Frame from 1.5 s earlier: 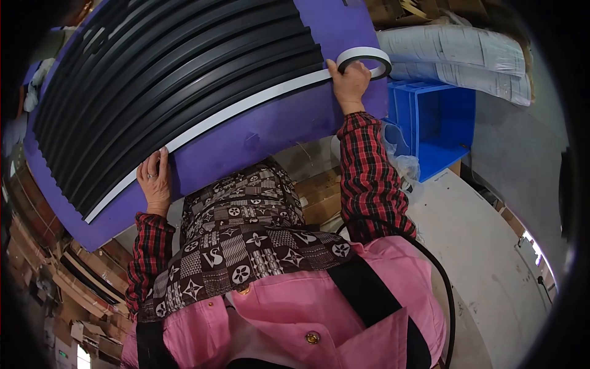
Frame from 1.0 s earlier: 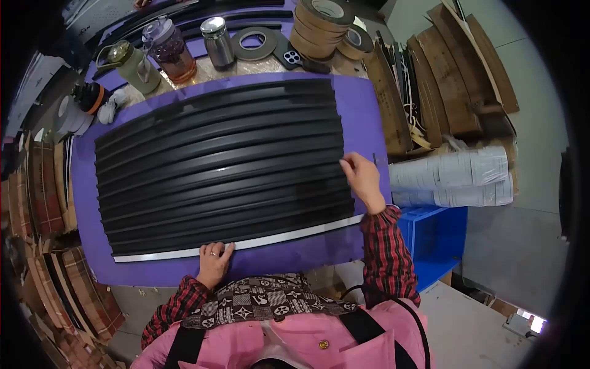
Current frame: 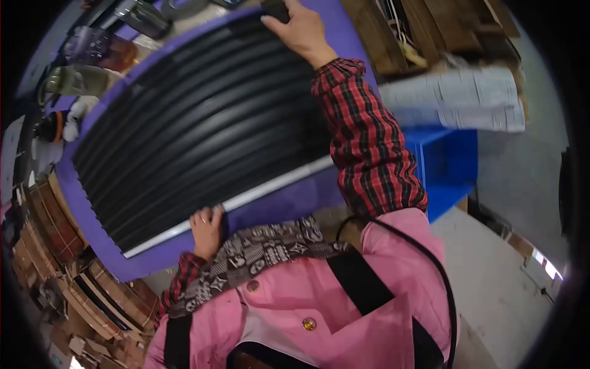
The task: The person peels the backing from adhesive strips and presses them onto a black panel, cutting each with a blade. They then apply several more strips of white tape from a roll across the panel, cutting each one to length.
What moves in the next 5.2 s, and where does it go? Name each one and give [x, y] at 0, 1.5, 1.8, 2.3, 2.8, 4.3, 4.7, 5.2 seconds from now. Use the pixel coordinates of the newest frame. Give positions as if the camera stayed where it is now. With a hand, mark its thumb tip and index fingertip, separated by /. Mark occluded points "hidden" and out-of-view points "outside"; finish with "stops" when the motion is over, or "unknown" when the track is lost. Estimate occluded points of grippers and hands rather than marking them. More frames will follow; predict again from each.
small, nearly used-up white tape roll: hidden [375, 141] [407, 166] [278, 182] [205, 261] [250, 191] [335, 180] [377, 127]
black-handled knife: [275, 10] [317, 59] [317, 59] [317, 59] [317, 59] [317, 59] [317, 59] [316, 52]
long black plastic strip: [230, 200] [230, 200] [230, 200] [220, 205] [216, 220] [240, 209] stops
left hand: [217, 221]/[220, 207] [303, 174]/[314, 165] [303, 175]/[314, 165] [186, 242]/[172, 235] [195, 254]/[182, 244] [140, 229]/[135, 227] [231, 197]/[236, 182] [225, 198]/[239, 178]
right hand: [275, 21]/outside [358, 149]/[371, 145] [376, 142]/[379, 132] [275, 192]/[280, 182] [205, 241]/[208, 207] [232, 180]/[244, 169] [339, 154]/[337, 145] [349, 120]/[355, 120]

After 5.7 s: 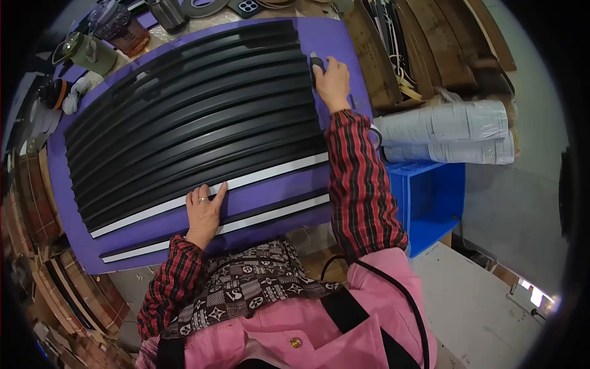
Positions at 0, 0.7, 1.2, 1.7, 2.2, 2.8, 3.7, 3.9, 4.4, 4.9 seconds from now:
small, nearly used-up white tape roll: [374, 137] [374, 137] [374, 137] [353, 134] [249, 194] [154, 205] [212, 177] [212, 175] [359, 142] [355, 129]
black-handled knife: [316, 65] [334, 159] [320, 77] [328, 79] stops
long black plastic strip: [207, 189] [207, 189] [207, 189] [207, 189] [199, 183] [213, 202] stops
left hand: [211, 203]/[224, 183] [293, 171]/[305, 160] [292, 169]/[303, 159] [295, 170]/[305, 159] [174, 195]/[172, 190] [110, 226]/[114, 220] [87, 218]/[86, 219] [105, 205]/[104, 204] [193, 184]/[207, 168] [188, 187]/[208, 168]
right hand: [317, 68]/[331, 63] [334, 167]/[341, 156] [317, 91]/[326, 76] [336, 136]/[347, 134] [278, 172]/[286, 161] [184, 176]/[191, 140] [205, 167]/[215, 160] [203, 168]/[210, 159] [354, 127]/[352, 123] [331, 125]/[336, 126]

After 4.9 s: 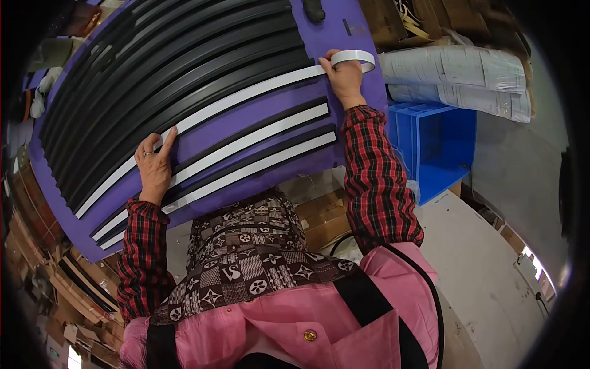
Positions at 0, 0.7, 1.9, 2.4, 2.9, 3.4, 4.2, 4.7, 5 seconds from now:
small, nearly used-up white tape roll: [352, 61] hidden [359, 64] [460, 169] [371, 284] hidden hidden hidden hidden
black-handled knife: [313, 9] outside [309, 16] stops
long black plastic strip: [186, 121] [186, 121] [186, 121] [186, 121] [186, 121] [179, 113] [184, 148] [165, 166] [165, 166]
left hand: [159, 155]/[175, 129] [269, 92]/[284, 76] [275, 91]/[291, 76] [272, 93]/[289, 79] [220, 118]/[229, 105] [127, 182]/[118, 174] [58, 125]/[55, 123] unknown
right hand: [320, 58]/[328, 58] [305, 4]/outside [302, 36]/[320, 24] [439, 154]/[431, 139] [372, 277]/[374, 280] [198, 136]/[193, 123] [209, 137]/[209, 124] [213, 138]/[218, 122] [211, 138]/[218, 122]

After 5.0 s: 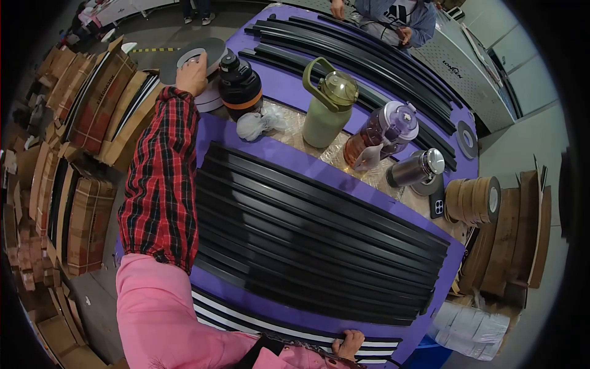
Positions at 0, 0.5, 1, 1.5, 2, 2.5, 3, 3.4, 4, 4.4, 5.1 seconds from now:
large foam tape roll with white backing: [199, 59] [331, 270] [376, 363] outside [341, 368] outside [378, 344] [377, 326] [372, 315] [398, 343] [432, 327]
left hand: [199, 75]/[200, 54] [300, 303]/[303, 285] outside outside outside [242, 350]/[244, 343] [171, 259]/[172, 257] [174, 242]/[174, 238] [165, 236]/[158, 236] [327, 321]/[338, 316] [318, 318]/[340, 313]
right hand: [335, 339]/[345, 333] [341, 341]/[340, 328] outside/[360, 368] outside [328, 363]/[332, 361] outside/[360, 366] [367, 338]/[384, 331] [339, 314]/[362, 315] [337, 311]/[356, 313] [409, 351]/[410, 338] [414, 319]/[429, 323]

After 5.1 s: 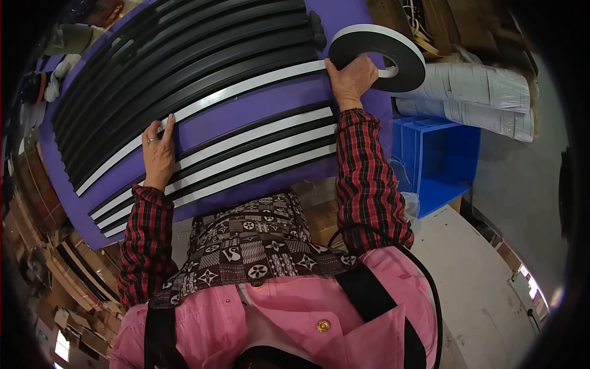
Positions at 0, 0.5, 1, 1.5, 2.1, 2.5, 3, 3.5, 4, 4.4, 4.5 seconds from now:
black-handled knife: [316, 30] [311, 19] [324, 74] [332, 40] outside stops
large foam tape roll with white backing: [377, 59] [359, 38] [359, 38] [359, 38] [373, 28] [304, 39] [113, 107] [220, 52] [227, 50] [210, 51] [197, 53]
long black plastic strip: [192, 107] [192, 107] [192, 107] [192, 107] [192, 107] [194, 111] [205, 144] stops
left hand: [164, 140]/[173, 116] [276, 80]/[286, 66] [285, 81]/[297, 68] [285, 80]/[297, 68] [285, 83]/[297, 70] [157, 107]/[156, 105] [96, 150]/[103, 143] [72, 183]/[74, 181] [76, 178]/[77, 178] [85, 156]/[86, 156] [111, 133]/[111, 128]
right hand: [328, 61]/[360, 53] [307, 23]/[320, 16] [326, 75]/[333, 74] [318, 43]/[330, 37] [347, 40]/[376, 35] [284, 50]/[302, 20] [106, 118]/[113, 89] [185, 77]/[217, 47] [193, 82]/[215, 69] [177, 92]/[198, 66] [167, 90]/[192, 64]

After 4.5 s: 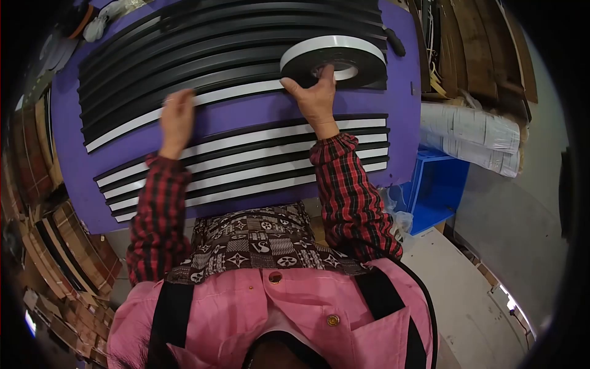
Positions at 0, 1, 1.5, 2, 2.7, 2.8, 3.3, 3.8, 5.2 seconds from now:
black-handled knife: [395, 42] [395, 42] [395, 95] [387, 104] [398, 30] stops
large foam tape roll with white backing: [333, 63] [420, 93] [420, 93] [420, 93] [412, 93] [442, 90] [364, 56] [345, 60] [361, 45]
long black plastic strip: [227, 91] [227, 91] [227, 91] [227, 91] [227, 91] [227, 91] [234, 113] [246, 119] [246, 119]
left hand: [181, 99]/[179, 93] [296, 90]/[307, 76] [343, 90]/[356, 80] [343, 89]/[356, 80] [343, 88]/[357, 82] [344, 88]/[357, 81] [213, 100]/[211, 99] [121, 125]/[124, 123] [283, 71]/[288, 61]
right hand: [287, 79]/[314, 66] [413, 59]/[428, 59] [394, 96]/[402, 88] [389, 104]/[392, 95] [399, 78]/[417, 86] [434, 80]/[444, 87] [360, 62]/[363, 43] [374, 59]/[347, 41] [363, 41]/[359, 35]

